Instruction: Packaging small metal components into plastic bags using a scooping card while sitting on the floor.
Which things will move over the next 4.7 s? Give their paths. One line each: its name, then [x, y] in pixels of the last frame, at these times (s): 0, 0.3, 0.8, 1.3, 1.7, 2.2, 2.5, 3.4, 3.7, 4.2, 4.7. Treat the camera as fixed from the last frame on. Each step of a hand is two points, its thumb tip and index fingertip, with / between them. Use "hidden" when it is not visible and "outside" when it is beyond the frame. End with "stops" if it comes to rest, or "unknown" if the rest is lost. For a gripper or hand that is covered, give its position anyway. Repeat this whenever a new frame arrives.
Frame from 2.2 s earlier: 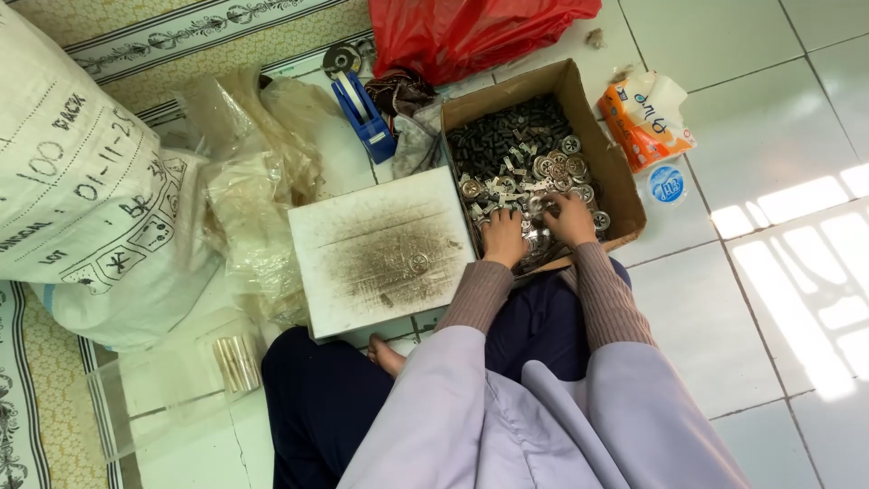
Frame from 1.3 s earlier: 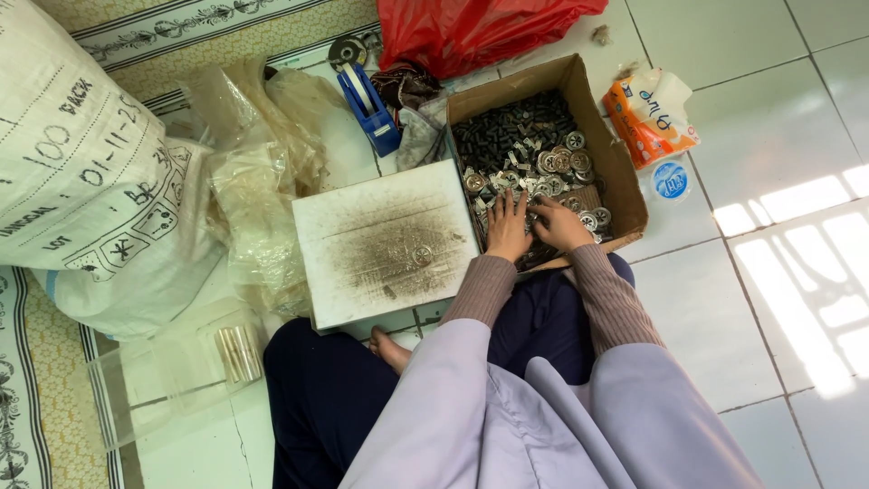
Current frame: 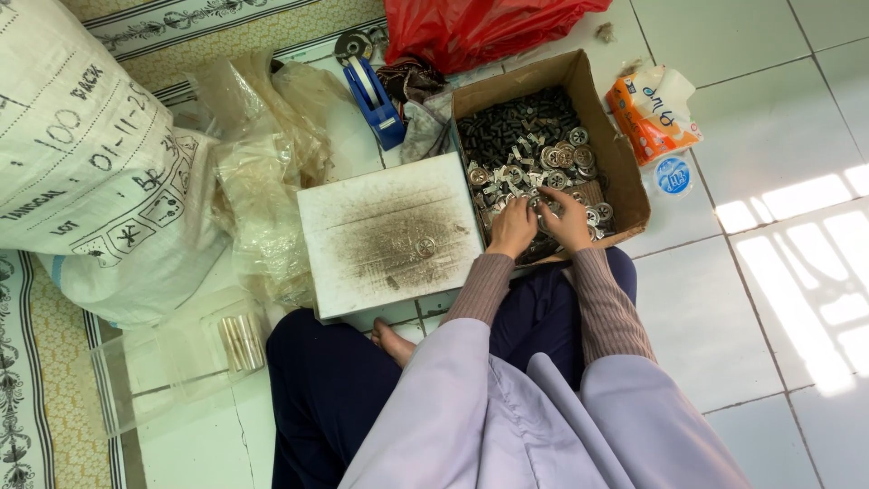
round silver metal buckle: [538, 202] [543, 202] [424, 244] stops
round silver metal buckle: hidden hidden hidden hidden hidden hidden hidden [524, 205] [478, 223] [438, 235] [442, 238]
left hand: [532, 209]/[530, 204] [536, 206]/[541, 198] [415, 252]/[407, 235] [418, 257]/[408, 241] [417, 253]/[404, 235] [517, 224]/[521, 209] [505, 237]/[506, 224] [518, 221]/[516, 211] [464, 238]/[459, 230] [419, 259]/[417, 238] [418, 258]/[418, 241]
right hand: [539, 202]/[537, 187] [547, 205]/[547, 195] [447, 241]/[439, 238] [434, 259]/[423, 249] [438, 252]/[427, 235] [518, 237]/[523, 219] [511, 239]/[514, 217] [526, 212]/[527, 198] [478, 228]/[479, 216] [440, 239]/[436, 227] [455, 228]/[451, 220]

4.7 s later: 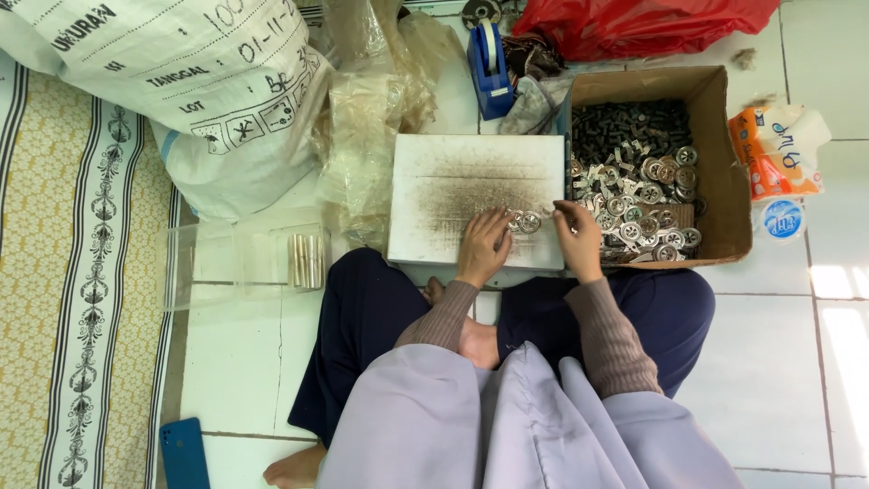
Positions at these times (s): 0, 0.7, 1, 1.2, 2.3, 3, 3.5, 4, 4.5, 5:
round silver metal buckle: hidden hidden hidden hidden hidden hidden hidden hidden [616, 216] [634, 203]
left hand: [510, 232]/[515, 215] [591, 239]/[591, 236] [591, 242]/[591, 237] [591, 244]/[591, 238] [584, 242]/[582, 244] [588, 247]/[583, 254] [627, 212]/[621, 206] [606, 254]/[594, 202] [602, 240]/[599, 216] [624, 210]/[624, 204]
right hand: [556, 212]/[554, 204] [594, 255]/[598, 234] [591, 257]/[597, 237] [592, 254]/[599, 240] [590, 260]/[603, 242] [615, 232]/[618, 227] [649, 214]/[657, 199] [611, 228]/[635, 201] [614, 230]/[620, 219] [636, 209]/[639, 202]

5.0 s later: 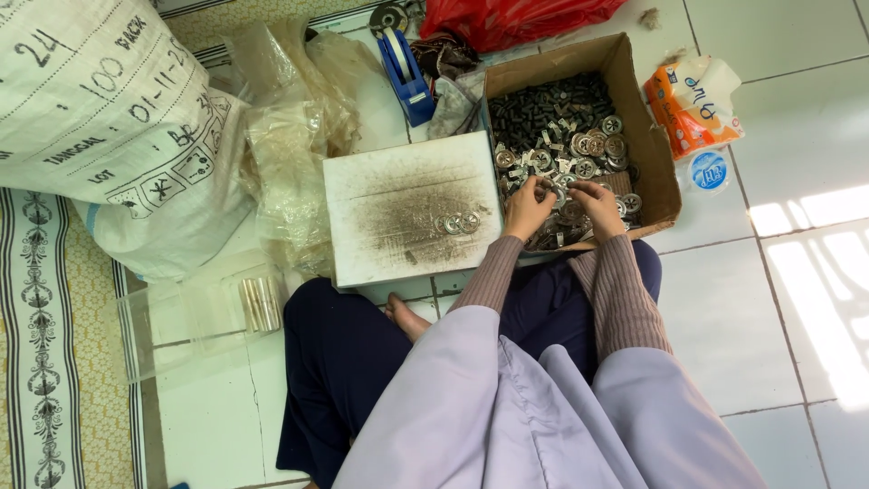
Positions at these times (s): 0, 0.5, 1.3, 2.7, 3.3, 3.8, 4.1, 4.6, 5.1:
round silver metal buckle: [561, 185] [563, 186] [466, 221] [459, 214] stops
round silver metal buckle: hidden hidden hidden hidden hidden [555, 189] [571, 180] [557, 186] [561, 200]
left hand: [551, 194]/[551, 188] [547, 192]/[554, 179] [455, 227]/[450, 208] [456, 206]/[444, 191] [545, 225]/[546, 204] [549, 193]/[544, 193] [539, 182]/[542, 180] [547, 192]/[549, 174] [551, 206]/[558, 196]
right hand: [565, 189]/[568, 182] [570, 192]/[571, 182] [486, 213]/[478, 206] [562, 186]/[566, 177] [564, 223]/[567, 196] [562, 192]/[563, 183] [574, 180]/[574, 195] [566, 186]/[563, 190] [561, 203]/[562, 190]

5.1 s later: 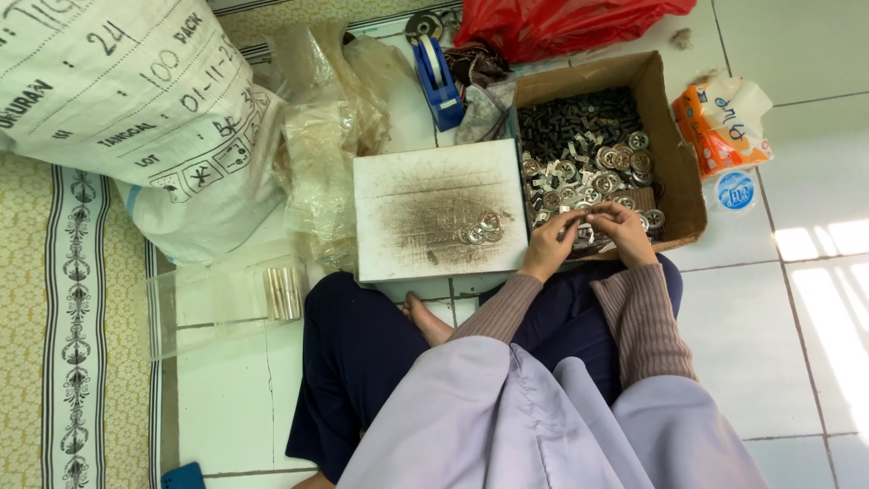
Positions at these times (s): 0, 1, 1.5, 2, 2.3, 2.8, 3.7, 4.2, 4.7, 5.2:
round silver metal buckle: [585, 215] [479, 221] stops
round silver metal buckle: hidden hidden hidden hidden hidden [575, 203] [460, 222] stops
left hand: [577, 220]/[584, 210] [468, 247]/[459, 227] [522, 219]/[519, 197] [556, 226]/[553, 206] [552, 219]/[553, 216] [574, 207]/[573, 201] [450, 228]/[445, 216] [423, 226]/[421, 214] [566, 225]/[564, 197] [560, 223]/[561, 218]
right hand: [586, 218]/[588, 205] [485, 215]/[487, 212] [562, 205]/[565, 195] [554, 230]/[560, 203] [560, 221]/[565, 210] [577, 205]/[575, 194] [461, 224]/[466, 211] [531, 205]/[521, 194] [563, 234]/[581, 205] [567, 225]/[582, 211]

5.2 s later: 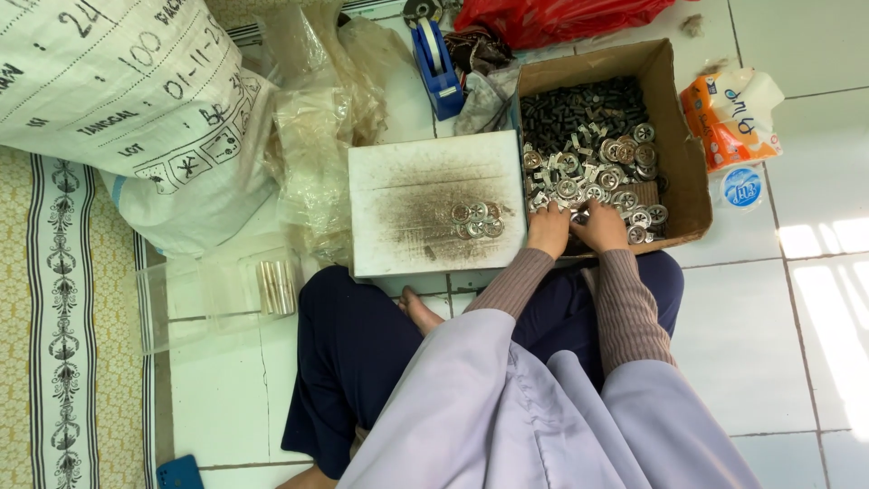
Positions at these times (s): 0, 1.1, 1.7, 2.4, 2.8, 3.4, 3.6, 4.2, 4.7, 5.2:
round silver metal buckle: [578, 215] [573, 205] [490, 207] [486, 200] stops
round silver metal buckle: hidden hidden hidden hidden hidden [576, 209] [578, 197] [587, 193] [580, 191] [514, 195]
left hand: [562, 222]/[562, 216] [572, 214]/[572, 202] [472, 213]/[466, 200] [459, 215]/[448, 194] [579, 197]/[575, 173] [566, 220]/[567, 209] [580, 214]/[573, 204] [584, 201]/[577, 201] [575, 194]/[574, 189] [512, 203]/[502, 200]
right hand: [569, 224]/[584, 210] [579, 208]/[583, 199] [494, 210]/[499, 200] [513, 193]/[516, 187] [570, 214]/[583, 201] [569, 215]/[571, 208] [578, 196]/[588, 186] [594, 192]/[593, 191] [584, 199]/[589, 189] [514, 200]/[521, 193]

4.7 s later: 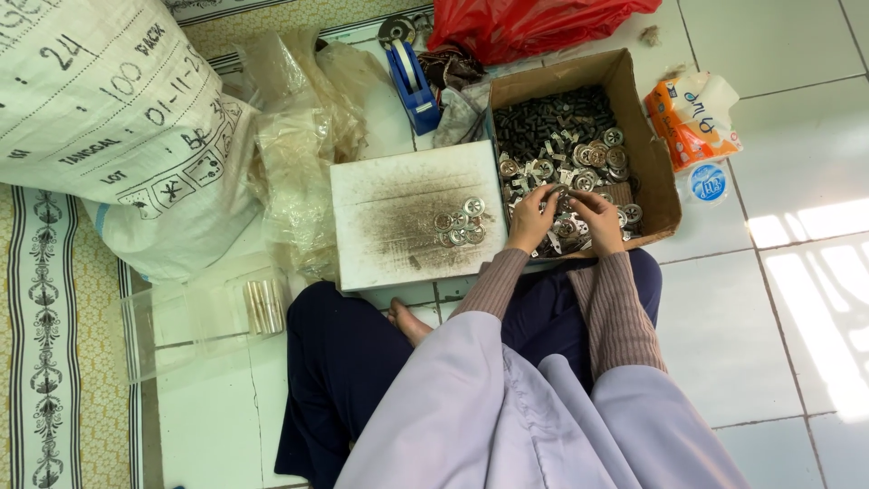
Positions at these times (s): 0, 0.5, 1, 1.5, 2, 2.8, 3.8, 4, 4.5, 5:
round silver metal buckle: [563, 192] [503, 197] [465, 203] [463, 204] [451, 205] stops
round silver metal buckle: hidden hidden hidden hidden hidden [560, 197] [446, 201] [435, 207] [476, 210] [478, 211]
left hand: [558, 193]/[557, 189] [499, 204]/[489, 202] [448, 206]/[444, 203] [452, 215]/[448, 197] [557, 201]/[558, 179] [559, 203]/[556, 200] [431, 198]/[435, 193] [421, 209]/[425, 203] [429, 215]/[429, 202] [550, 203]/[551, 181]
right hand: [567, 198]/[571, 189] [501, 202]/[507, 195] [459, 206]/[463, 196] [488, 188]/[484, 181] [572, 210]/[583, 198] [562, 193]/[564, 190] [453, 205]/[447, 201] [439, 218]/[431, 213] [471, 202]/[465, 184] [566, 213]/[576, 197]

